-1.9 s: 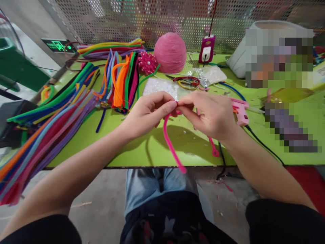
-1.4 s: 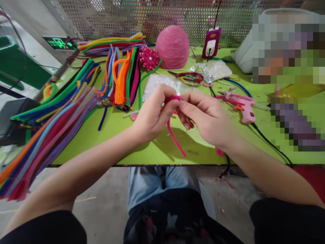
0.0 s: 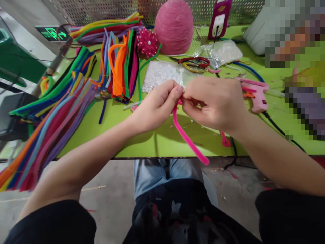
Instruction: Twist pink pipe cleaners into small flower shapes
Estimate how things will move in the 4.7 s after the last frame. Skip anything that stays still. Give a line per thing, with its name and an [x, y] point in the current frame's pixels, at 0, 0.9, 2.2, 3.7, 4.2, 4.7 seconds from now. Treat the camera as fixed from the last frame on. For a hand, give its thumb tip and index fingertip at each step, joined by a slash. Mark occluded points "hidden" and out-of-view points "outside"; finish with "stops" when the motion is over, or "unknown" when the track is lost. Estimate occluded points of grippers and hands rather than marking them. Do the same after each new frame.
pink pipe cleaner: [176, 119] [176, 112] [178, 109] [175, 98] [164, 113] [165, 100]
left hand: [190, 86]/[175, 105] [183, 87]/[172, 97] [184, 96]/[179, 94] [195, 110]/[172, 107] [198, 103]/[176, 113] [193, 95]/[169, 101]
right hand: [185, 97]/[196, 107] [175, 92]/[186, 96] [177, 88]/[189, 97] [183, 103]/[194, 105] [186, 103]/[193, 116] [188, 85]/[190, 97]

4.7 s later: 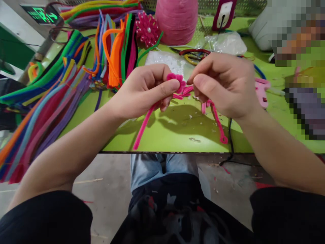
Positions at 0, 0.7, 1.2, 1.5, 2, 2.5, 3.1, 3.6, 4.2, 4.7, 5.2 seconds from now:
pink pipe cleaner: [165, 91] [174, 86] [179, 87] [180, 89] [181, 93] [179, 94] [176, 97] [175, 78] [167, 82] [171, 85] [169, 85]
left hand: [196, 87]/[169, 93] [194, 97]/[171, 97] [188, 94]/[178, 98] [180, 92]/[174, 99] [190, 94]/[174, 107] [182, 86]/[172, 103] [191, 99]/[168, 103] [188, 75]/[164, 96] [194, 87]/[175, 89] [186, 94]/[184, 97] [183, 95]/[176, 100]
right hand: [190, 77]/[192, 90] [181, 87]/[189, 91] [181, 91]/[189, 95] [178, 100]/[184, 98] [184, 99]/[197, 98] [187, 97]/[192, 103] [163, 108]/[198, 114] [195, 74]/[197, 86] [175, 86]/[187, 88] [180, 88]/[187, 92] [175, 93]/[189, 92]

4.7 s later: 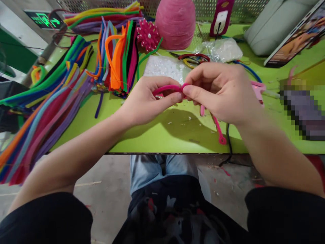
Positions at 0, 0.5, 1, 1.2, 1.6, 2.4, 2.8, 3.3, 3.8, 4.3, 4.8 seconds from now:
pink pipe cleaner: [170, 88] [169, 88] [171, 99] [169, 100] [168, 95] [168, 96] [168, 95] [180, 43] [179, 38] [189, 49] [185, 60]
left hand: [184, 97]/[183, 99] [182, 98]/[175, 102] [179, 109]/[173, 110] [176, 114]/[173, 117] [189, 98]/[178, 107] [190, 102]/[172, 112] [191, 105]/[173, 114] [160, 78]/[186, 76] [187, 80]/[182, 87] [182, 99]/[181, 103] [181, 95]/[173, 103]
right hand: [178, 91]/[186, 95] [174, 96]/[187, 95] [180, 108]/[183, 108] [184, 111]/[183, 115] [175, 107]/[185, 103] [180, 109]/[188, 109] [177, 105]/[183, 110] [188, 64]/[201, 81] [179, 81]/[195, 90] [184, 97]/[185, 94] [185, 99]/[181, 102]

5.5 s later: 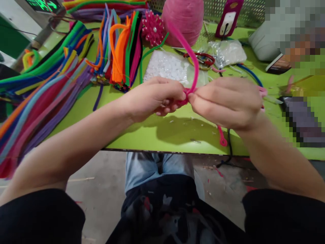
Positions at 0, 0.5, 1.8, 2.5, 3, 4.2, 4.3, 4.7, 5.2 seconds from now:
pink pipe cleaner: [194, 62] [208, 64] [204, 58] [212, 51] [212, 57] [192, 91] [192, 91] [200, 81] [205, 79]
left hand: [183, 99]/[180, 103] [188, 88]/[183, 96] [183, 90]/[177, 99] [188, 85]/[183, 94] [189, 85]/[177, 100] [206, 101]/[184, 107] [204, 103]/[185, 108] [213, 83]/[183, 94] [213, 80]/[183, 93]
right hand: [186, 112]/[189, 110] [190, 90]/[192, 90] [189, 100]/[189, 102] [188, 91]/[193, 91] [195, 90]/[193, 77] [191, 96]/[197, 100] [191, 95]/[198, 99] [202, 82]/[203, 91] [200, 80]/[206, 85]

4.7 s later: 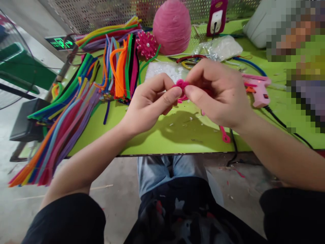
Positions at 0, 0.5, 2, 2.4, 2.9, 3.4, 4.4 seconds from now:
pink pipe cleaner: [183, 87] [186, 85] [188, 79] [206, 29] [187, 35] [185, 53] [169, 68]
left hand: [191, 88]/[172, 100] [189, 86]/[172, 99] [185, 82]/[169, 90] [178, 76]/[165, 87] [189, 84]/[172, 94] [185, 92]/[178, 93] [181, 99]/[177, 102]
right hand: [185, 87]/[189, 95] [181, 86]/[188, 89] [185, 72]/[184, 74] [183, 83]/[183, 65] [182, 82]/[183, 90] [184, 93]/[192, 100] [183, 99]/[187, 105]

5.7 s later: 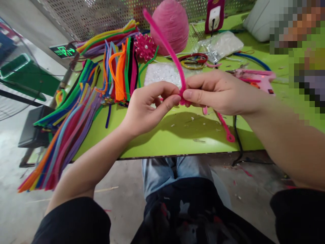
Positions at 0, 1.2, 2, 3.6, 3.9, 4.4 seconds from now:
pink pipe cleaner: [175, 60] [171, 51] [182, 93] [175, 35] [161, 2] outside
red and yellow handled scissors: [191, 60] [191, 60] [191, 60] [191, 60] [187, 58] outside
left hand: [185, 98]/[179, 99] [190, 95]/[180, 100] [182, 93]/[170, 97] [154, 64]/[148, 63] [145, 55]/[142, 61] [144, 53]/[142, 62]
right hand: [174, 96]/[187, 106] [181, 85]/[180, 76] [181, 92]/[182, 96] [217, 65]/[214, 67] [194, 67]/[193, 66] [213, 38]/[219, 31]

